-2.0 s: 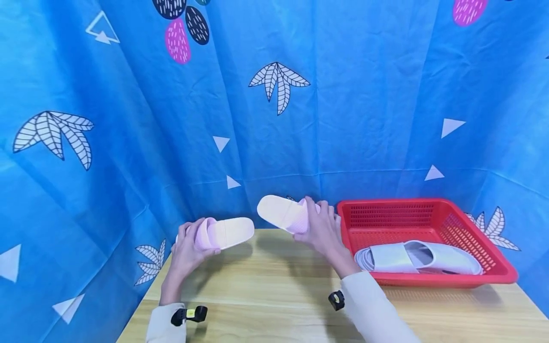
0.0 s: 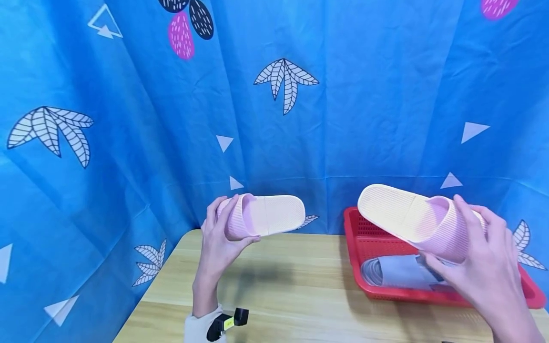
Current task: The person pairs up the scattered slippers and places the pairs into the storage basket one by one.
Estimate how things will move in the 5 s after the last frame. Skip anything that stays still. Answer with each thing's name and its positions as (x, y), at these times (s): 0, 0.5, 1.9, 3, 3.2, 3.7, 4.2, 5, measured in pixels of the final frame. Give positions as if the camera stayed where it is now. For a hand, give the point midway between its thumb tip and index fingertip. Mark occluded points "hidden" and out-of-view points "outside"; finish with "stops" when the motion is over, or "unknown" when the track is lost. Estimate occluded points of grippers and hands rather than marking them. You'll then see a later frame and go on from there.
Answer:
pink slipper: (262, 215) (265, 217) (281, 222) (297, 229) (296, 230) (288, 231) (292, 234) (303, 245)
pink slipper: (417, 220) (413, 226) (383, 233) (360, 242) (356, 242) (344, 243) (341, 244) (331, 250)
left hand: (243, 219) (250, 219) (270, 224) (284, 231) (286, 232) (292, 235) (296, 239) (305, 247)
right hand: (441, 232) (430, 233) (404, 242) (384, 251) (380, 252) (366, 253) (356, 255) (345, 259)

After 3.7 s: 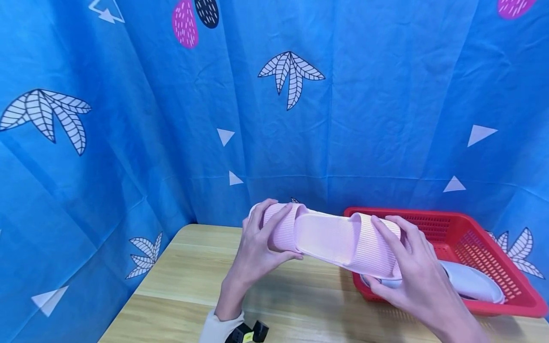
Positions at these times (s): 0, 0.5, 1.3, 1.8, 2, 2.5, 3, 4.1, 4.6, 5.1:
pink slipper: (290, 229) (293, 231) (304, 243) (306, 247) (305, 249) (305, 249) (302, 244) (298, 234) (319, 225) (358, 217)
pink slipper: (347, 242) (343, 243) (333, 248) (332, 251) (332, 251) (331, 251) (331, 247) (324, 231) (347, 219) (387, 214)
left hand: (293, 232) (298, 236) (306, 245) (309, 249) (308, 250) (309, 252) (304, 247) (297, 237) (317, 227) (355, 218)
right hand: (368, 253) (359, 255) (347, 258) (342, 260) (340, 261) (335, 258) (358, 259) (424, 292) (431, 301) (428, 298)

